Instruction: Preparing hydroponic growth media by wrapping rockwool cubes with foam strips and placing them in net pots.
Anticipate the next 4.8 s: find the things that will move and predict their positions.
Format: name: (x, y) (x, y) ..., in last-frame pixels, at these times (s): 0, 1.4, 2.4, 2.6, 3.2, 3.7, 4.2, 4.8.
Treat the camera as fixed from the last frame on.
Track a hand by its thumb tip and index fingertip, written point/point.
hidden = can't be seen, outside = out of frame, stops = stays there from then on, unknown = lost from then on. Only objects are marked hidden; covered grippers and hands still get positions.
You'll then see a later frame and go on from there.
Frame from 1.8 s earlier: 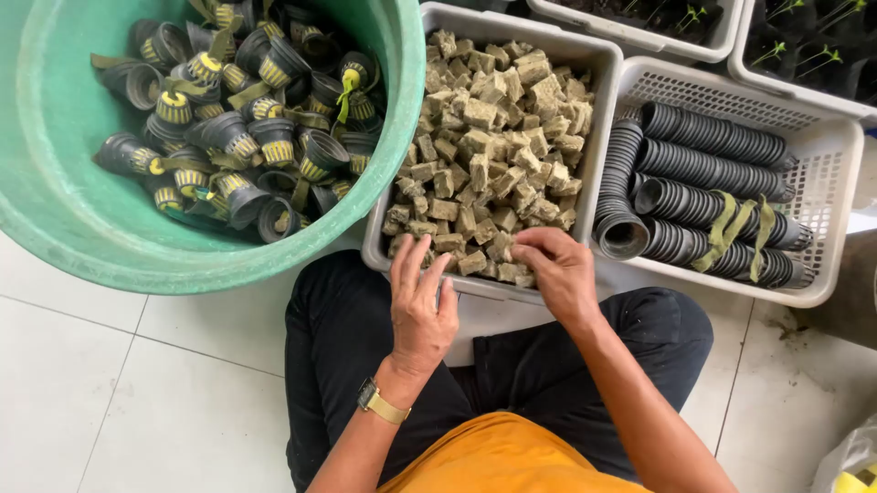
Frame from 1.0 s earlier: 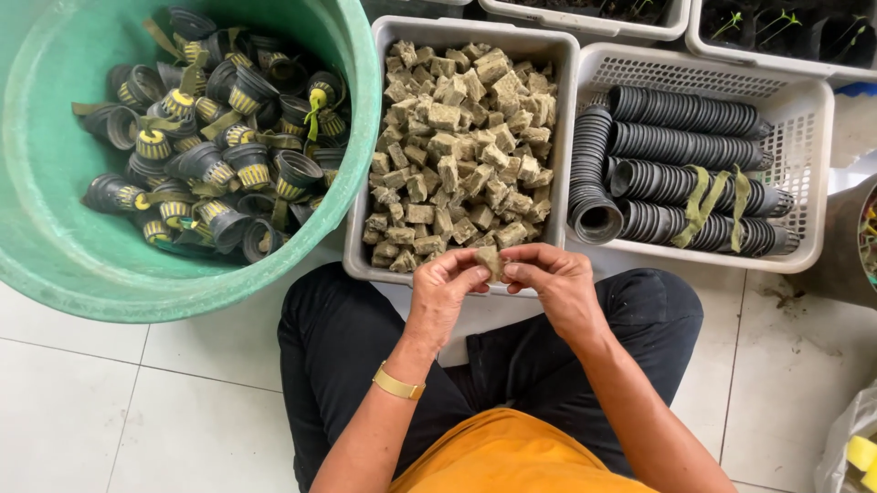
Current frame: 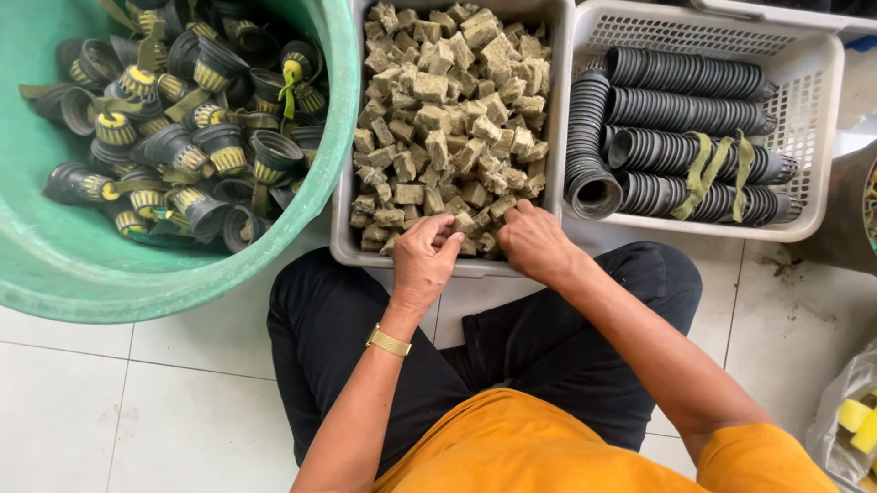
tan rockwool cube: hidden hidden hidden hidden (480, 230) (499, 191) hidden hidden
tan rockwool cube: hidden hidden hidden hidden (428, 219) (429, 218) (397, 202) hidden
left hand: (460, 234)/(454, 219) (409, 216)/(406, 203) (378, 201)/(371, 184) (384, 238)/(382, 222) (421, 226)/(419, 212) (422, 225)/(418, 209) (394, 210)/(387, 195) (409, 212)/(405, 194)
right hand: (513, 244)/(513, 243) (487, 228)/(482, 213) (496, 218)/(490, 200) (457, 246)/(447, 222) (490, 238)/(484, 225) (507, 201)/(505, 187) (437, 240)/(452, 235) (466, 200)/(461, 187)

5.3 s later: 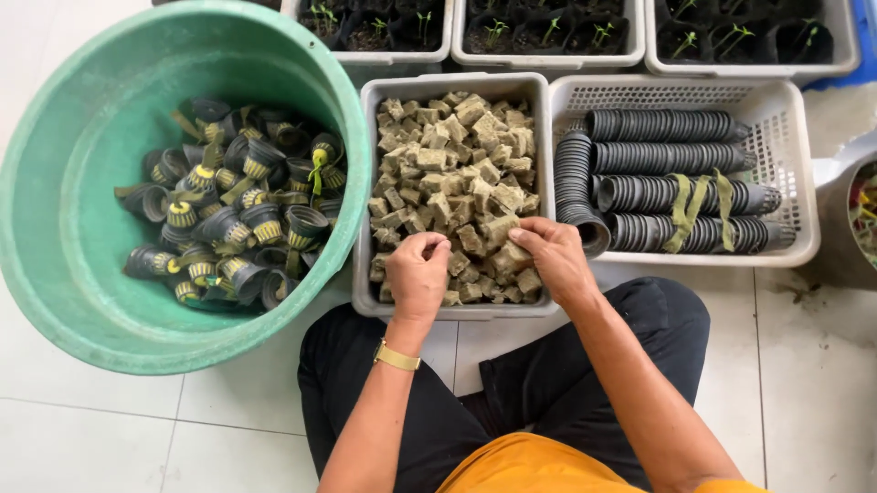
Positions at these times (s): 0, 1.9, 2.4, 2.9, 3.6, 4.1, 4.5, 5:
yellow foam strip: hidden hidden outside outside (611, 333) (502, 304) (596, 297) (553, 269)
olive fabric wick strip: (725, 210) (725, 210) (725, 210) (725, 210) (725, 210) (725, 187) (628, 251) (565, 277)
right hand: (513, 230)/(509, 228) outside outside outside (666, 318)/(662, 309) (719, 204)/(734, 206) (664, 261)/(650, 259) (600, 317)/(593, 308)

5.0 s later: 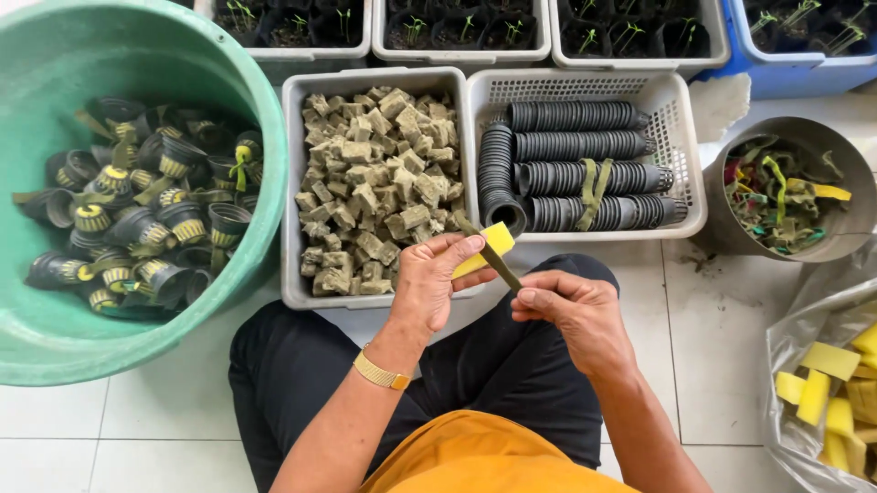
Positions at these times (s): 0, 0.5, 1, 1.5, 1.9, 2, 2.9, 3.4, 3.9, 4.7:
yellow foam strip: (481, 251) (472, 236) (509, 282) (507, 303) (501, 303) (503, 304) (486, 277) (509, 251) (511, 251) (413, 247)
olive fabric wick strip: (493, 257) (484, 245) (516, 280) (517, 305) (514, 304) (513, 304) (542, 273) hidden hidden (431, 273)
left hand: (475, 238)/(483, 240) (462, 226)/(472, 225) (509, 279)/(518, 278) (510, 291)/(519, 301) (506, 287)/(515, 299) (504, 282)/(516, 294) (493, 288)/(506, 281) (509, 273)/(509, 245) (514, 276)/(515, 245) (400, 248)/(406, 234)
right hand: (527, 292)/(522, 285) (531, 301)/(523, 296) (548, 280)/(543, 249) (530, 279)/(526, 266) (528, 287)/(516, 269) (527, 289)/(514, 271) (563, 263)/(552, 256) (530, 273)/(528, 257) (528, 267)/(525, 253) (451, 297)/(444, 284)

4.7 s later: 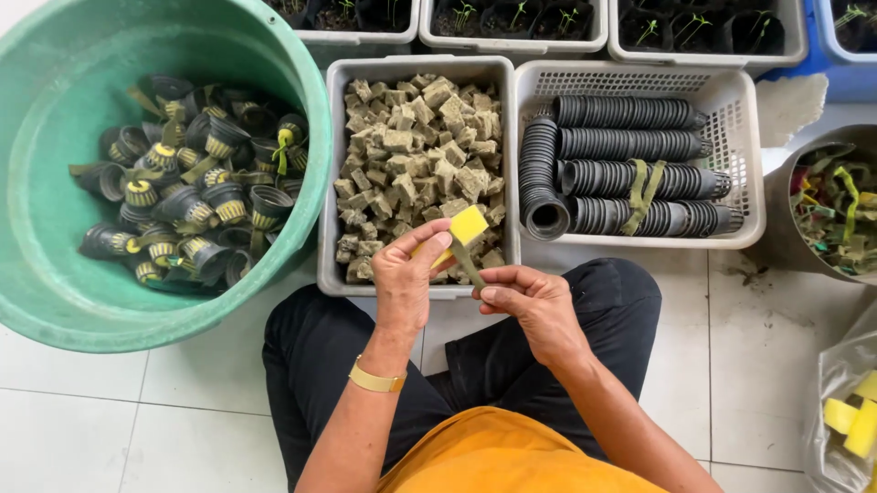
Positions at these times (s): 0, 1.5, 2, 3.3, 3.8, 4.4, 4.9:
yellow foam strip: (454, 236) (406, 263) (389, 280) (392, 283) (365, 304) stops
olive fabric wick strip: (466, 263) (408, 268) hidden (396, 292) (371, 309) stops
tan rockwool cube: hidden (461, 264) (466, 248) (454, 239) hidden hidden hidden
left hand: (441, 236)/(447, 222) (406, 277)/(373, 229) (396, 289)/(369, 249) (391, 290)/(375, 256) (367, 307)/(362, 289) stops
right hand: (489, 289)/(482, 276) (476, 271)/(470, 252) (481, 260)/(476, 243) (475, 231)/(470, 227) (482, 244)/(483, 239) (460, 233)/(465, 227) (446, 238)/(448, 224)

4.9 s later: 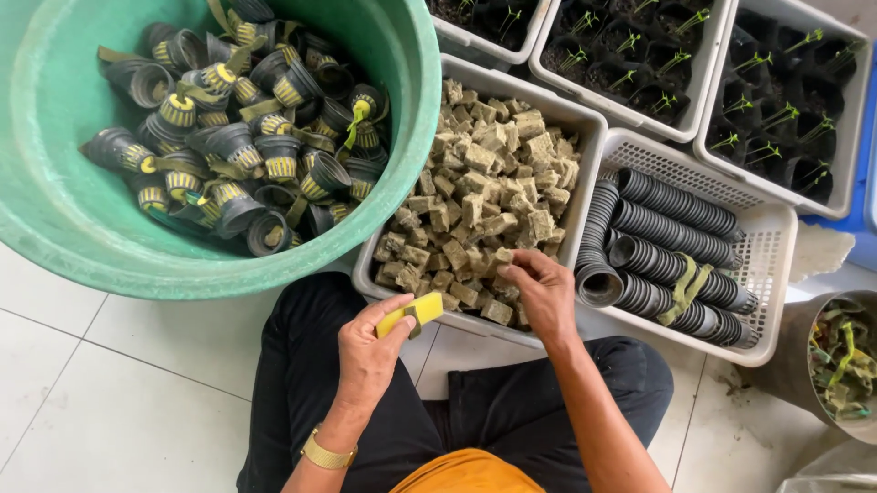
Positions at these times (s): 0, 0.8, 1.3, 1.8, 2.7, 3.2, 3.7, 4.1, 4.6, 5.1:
yellow foam strip: (410, 315) (485, 309) (506, 320) (544, 328) (527, 323) (535, 324) (566, 349) (553, 349) (565, 326) (559, 335)
olive fabric wick strip: (412, 320) (489, 311) (508, 341) hidden hidden hidden hidden hidden hidden hidden
tan rockwool cube: (504, 257) (515, 315) (555, 318) (566, 342) (537, 331) (597, 357) (563, 360) (544, 341) (554, 327) (556, 326)
left hand: (412, 321)/(411, 299) (484, 317)/(483, 270) (502, 328)/(511, 316) (552, 359)/(552, 332) (525, 345)/(524, 320) (538, 352)/(549, 329) (554, 364)/(570, 320) (570, 385)/(570, 315) (559, 364)/(556, 289) (542, 353)/(517, 276)
right hand: (505, 267)/(508, 253) (523, 323)/(515, 305) (581, 316)/(564, 310) (589, 365)/(591, 323) (549, 357)/(567, 309) (609, 364)/(611, 341) (576, 372)/(570, 350) (566, 354)/(562, 338) (569, 341)/(567, 314) (569, 338)/(573, 318)

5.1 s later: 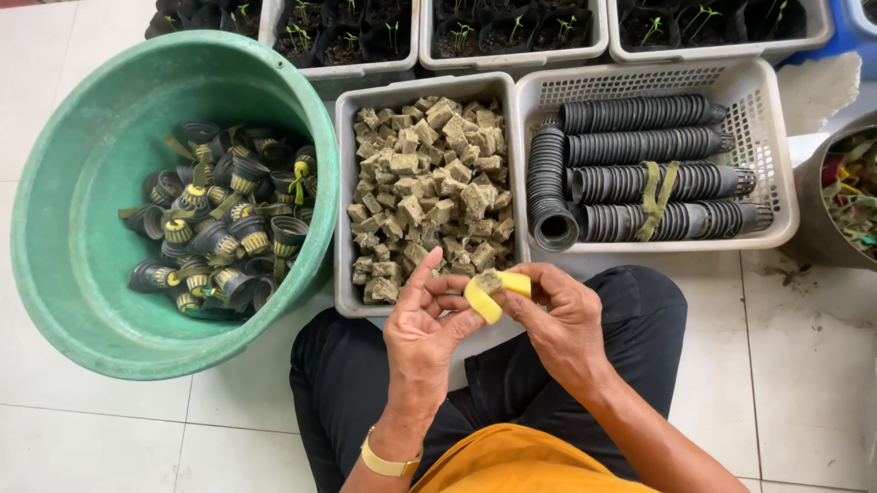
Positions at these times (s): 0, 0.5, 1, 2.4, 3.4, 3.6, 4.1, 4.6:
yellow foam strip: (493, 292) (497, 318) (490, 317) (486, 304) (523, 309) (538, 318) (638, 280) (653, 269)
tan rockwool cube: (488, 283) hidden hidden (473, 300) (512, 309) (532, 317) (643, 274) (668, 268)
black net pot: (554, 230) (554, 230) (554, 230) (554, 230) (554, 230) (554, 230) (558, 226) (569, 251)
left hand: (474, 312)/(439, 250) (476, 345)/(491, 316) (476, 338)/(479, 310) (482, 302)/(485, 272) (516, 324)/(517, 300) (532, 335)/(533, 312) (538, 223)/(535, 215) (547, 242)/(546, 231)
right hand: (504, 291)/(507, 272) (498, 321)/(501, 297) (505, 327)/(495, 300) (504, 318)/(500, 297) (535, 322)/(530, 296) (549, 335)/(538, 306) (645, 296)/(648, 281) (668, 289)/(673, 262)

